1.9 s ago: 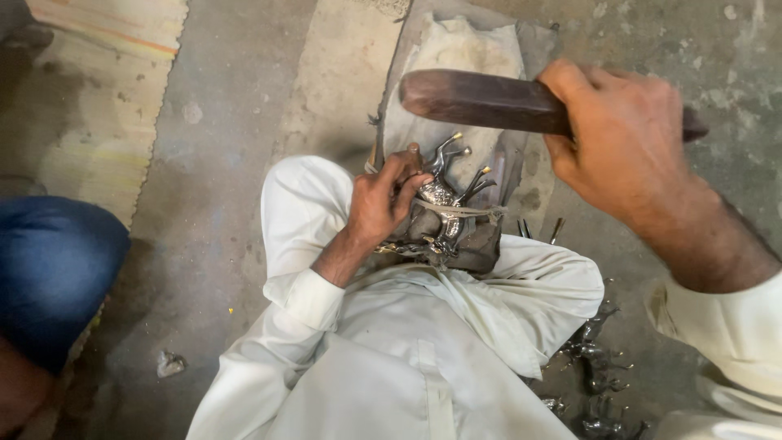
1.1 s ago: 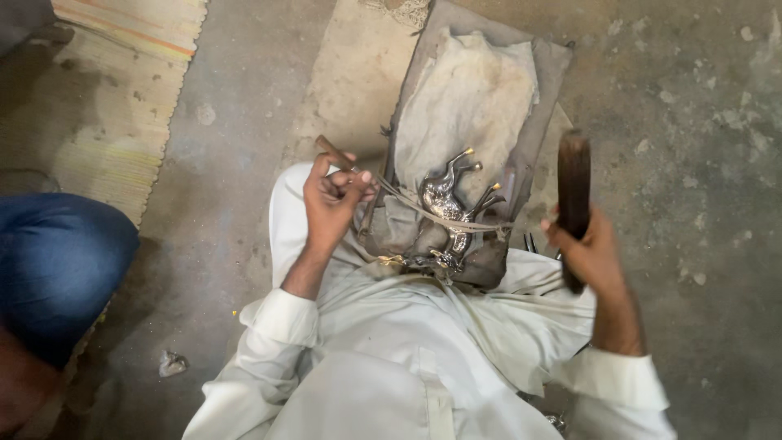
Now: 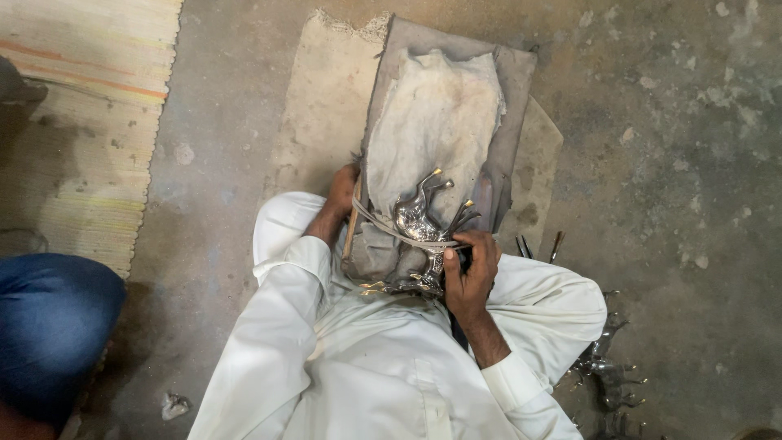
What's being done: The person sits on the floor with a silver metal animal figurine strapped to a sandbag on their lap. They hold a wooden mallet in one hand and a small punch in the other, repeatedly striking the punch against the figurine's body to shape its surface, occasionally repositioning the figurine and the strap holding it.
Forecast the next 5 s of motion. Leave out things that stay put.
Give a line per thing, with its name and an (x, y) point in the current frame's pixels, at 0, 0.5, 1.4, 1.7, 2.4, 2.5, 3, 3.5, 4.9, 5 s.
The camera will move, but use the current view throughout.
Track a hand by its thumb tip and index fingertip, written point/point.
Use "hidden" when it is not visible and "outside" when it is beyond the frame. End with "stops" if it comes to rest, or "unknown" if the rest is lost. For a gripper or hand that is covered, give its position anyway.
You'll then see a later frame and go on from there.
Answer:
small brown-handled punch: hidden (302, 143) hidden hidden hidden hidden hidden (366, 273) (366, 231) (364, 228)
silver deer figurine: (422, 229) (421, 228) (426, 230) (453, 218) (421, 196) (420, 195) (419, 201) stops
grey cord strap: (403, 238) (385, 227) (420, 311) (424, 306) (423, 302) (423, 298) (408, 294) (398, 297) (405, 237) (404, 236)
left hand: (394, 169)/(384, 152) (303, 108)/(318, 116) (373, 329)/(360, 326) (380, 325)/(364, 322) (388, 277)/(389, 268) (393, 259)/(389, 244) (372, 245)/(379, 225) (369, 299)/(378, 275) (382, 243)/(366, 233) (380, 242)/(368, 228)
right hand: (448, 250)/(456, 239) (445, 244)/(455, 240) (447, 206)/(468, 216) (498, 197)/(485, 215) (465, 230)/(474, 230) (453, 225)/(454, 232) (420, 250)/(428, 267) (408, 282)/(412, 275) (416, 249)/(451, 209) (415, 249)/(450, 208)

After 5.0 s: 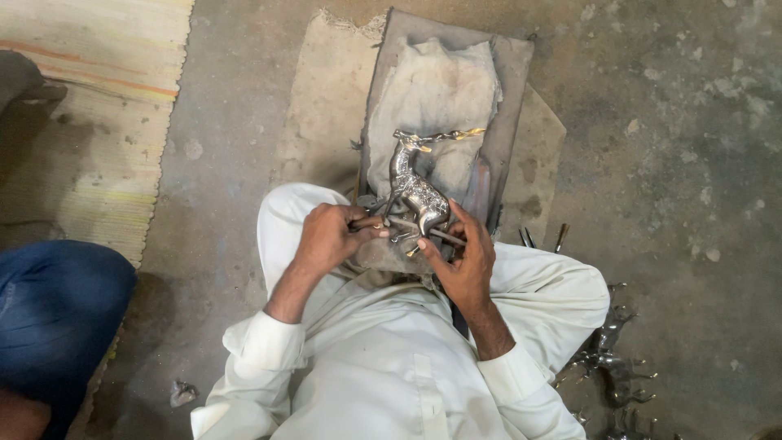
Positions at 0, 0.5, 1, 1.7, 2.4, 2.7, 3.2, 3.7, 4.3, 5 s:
dark wooden mallet: (459, 320) (459, 320) (459, 320) (459, 320) (459, 320) (459, 320) (459, 320) (459, 320) (459, 320) (483, 306)
small brown-handled punch: (368, 222) (302, 165) hidden hidden hidden hidden hidden (336, 143) (316, 168) (429, 173)
grey cord strap: (404, 224) (374, 219) (390, 223) (396, 222) (399, 218) (398, 218) (398, 222) (432, 234) stops
left hand: (384, 236)/(372, 223) (323, 168)/(311, 167) (355, 178)/(366, 158) (389, 148)/(382, 143) (392, 163)/(371, 166) (397, 156)/(394, 157) (390, 153)/(383, 153) (351, 145)/(342, 133) (334, 183)/(324, 158) (428, 199)/(431, 180)
right hand: (418, 242)/(453, 200) (418, 239)/(451, 198) (422, 241)/(450, 199) (419, 234)/(449, 192) (417, 228)/(449, 185) (417, 228)/(448, 184) (414, 234)/(448, 194) (409, 239)/(453, 198) (502, 222)/(515, 205) (480, 271)/(475, 250)

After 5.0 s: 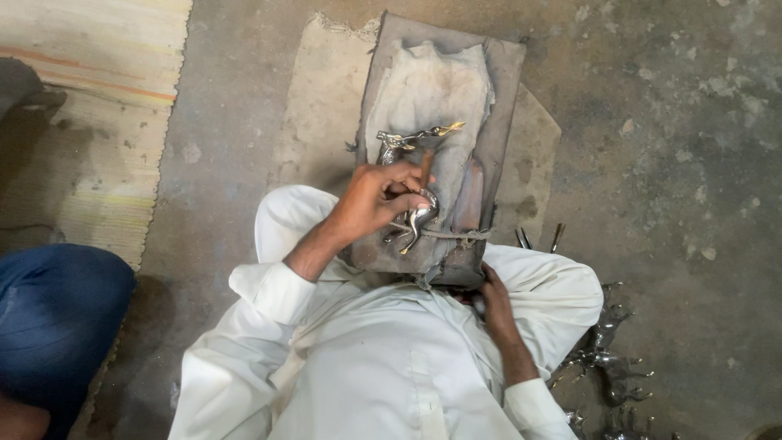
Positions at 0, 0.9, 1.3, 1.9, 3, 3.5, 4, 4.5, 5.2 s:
dark wooden mallet: (478, 306) (554, 208) (559, 202) (562, 210) (570, 221) (564, 226) (592, 234) (566, 227) (606, 224)
small brown-handled punch: (425, 175) (448, 197) (450, 198) (451, 201) (457, 208) (460, 209) stops
left hand: (424, 200)/(427, 181) (426, 208)/(442, 192) (425, 208)/(443, 194) (437, 213)/(447, 199) (429, 211)/(451, 203) (441, 219)/(457, 205) (442, 222)/(456, 209) (446, 218)/(457, 203) (445, 224)/(461, 205)
right hand: (477, 271)/(473, 250) (546, 221)/(557, 190) (559, 214)/(563, 188) (563, 219)/(567, 197) (568, 232)/(574, 210) (562, 243)/(576, 225) (573, 248)/(583, 226) (559, 250)/(572, 227) (570, 243)/(590, 225)

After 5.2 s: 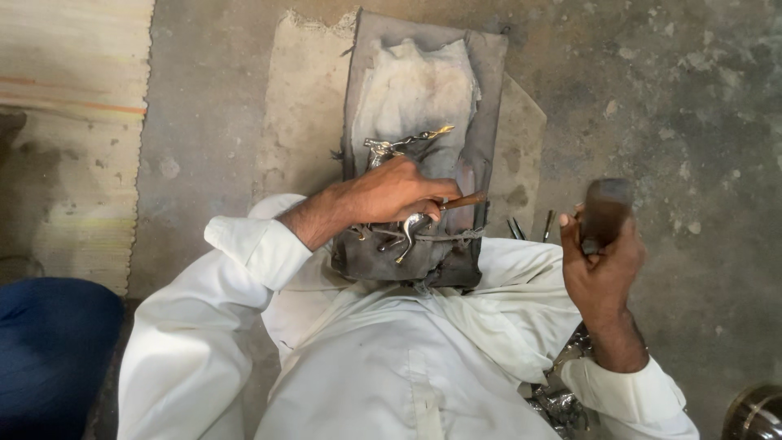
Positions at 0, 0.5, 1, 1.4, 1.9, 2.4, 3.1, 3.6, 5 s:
dark wooden mallet: (602, 220) (573, 229) (566, 229) (575, 233) (549, 228) (526, 228) (559, 186) (589, 180) (551, 204)
small brown-handled punch: (456, 204) (457, 205) (456, 204) (459, 206) (451, 187) stops
left hand: (438, 221)/(453, 200) (438, 222)/(455, 200) (437, 221)/(452, 201) (438, 220)/(456, 201) (439, 204)/(452, 183) stops
right hand: (562, 231)/(581, 211) (563, 228)/(578, 212) (565, 235)/(577, 219) (571, 236)/(582, 218) (550, 249)/(567, 222) (510, 240)/(508, 223) (547, 198)/(560, 180) (548, 202)/(563, 186) (540, 212)/(551, 191)

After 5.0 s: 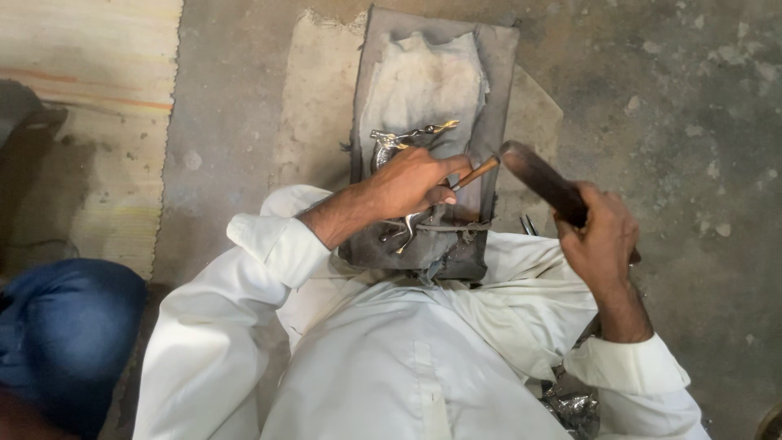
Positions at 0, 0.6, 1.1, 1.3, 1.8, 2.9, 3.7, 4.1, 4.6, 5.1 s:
dark wooden mallet: (567, 202) (564, 205) (566, 202) (568, 205) (532, 225) (553, 112) (545, 107) (588, 121) (555, 143) (562, 137)
small brown-handled punch: (468, 178) (471, 180) (474, 183) (474, 185) (422, 162) (415, 166) (422, 168) (415, 179) (431, 172) (432, 172)
left hand: (453, 201)/(459, 176) (456, 204)/(462, 178) (454, 205)/(469, 181) (452, 205)/(468, 183) (430, 189)/(423, 164) (432, 190)/(414, 173) (435, 191)/(422, 175) (423, 187)/(411, 172) (439, 196)/(429, 174) (438, 195)/(425, 174)
right hand: (556, 210)/(567, 189) (552, 207)/(568, 197) (554, 214)/(569, 196) (556, 219)/(570, 200) (514, 244)/(517, 226) (533, 126)/(518, 100) (536, 121)/(529, 93) (550, 132)/(534, 118) (542, 160)/(541, 138) (547, 147)/(546, 127)

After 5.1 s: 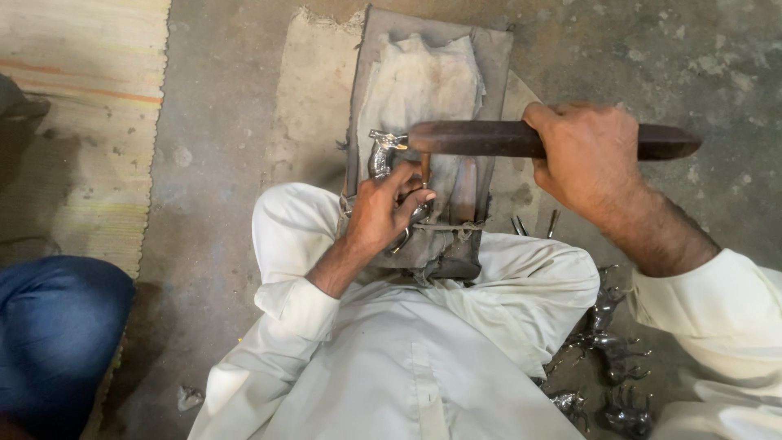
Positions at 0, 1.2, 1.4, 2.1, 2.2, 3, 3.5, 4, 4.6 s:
dark wooden mallet: (552, 139) (567, 143) (552, 160) (573, 225) (550, 228) (560, 228) (555, 232) (525, 191) (553, 113)
small brown-handled punch: (425, 172) (418, 173) (398, 156) (451, 202) (451, 202) (454, 207) (434, 173) (403, 171) (403, 167)
left hand: (431, 195)/(417, 174) (429, 197)/(418, 173) (415, 182)/(407, 162) (431, 214)/(446, 198) (432, 212)/(447, 199) (437, 217)/(451, 201) (431, 195)/(439, 164) (417, 193)/(408, 174) (420, 190)/(406, 173)
right hand: (537, 149)/(537, 129) (555, 153)/(542, 128) (545, 175)/(550, 160) (543, 224)/(559, 214) (552, 236)/(557, 216) (562, 237)/(570, 218) (544, 238)/(553, 222) (509, 210)/(524, 192) (523, 130)/(504, 100)

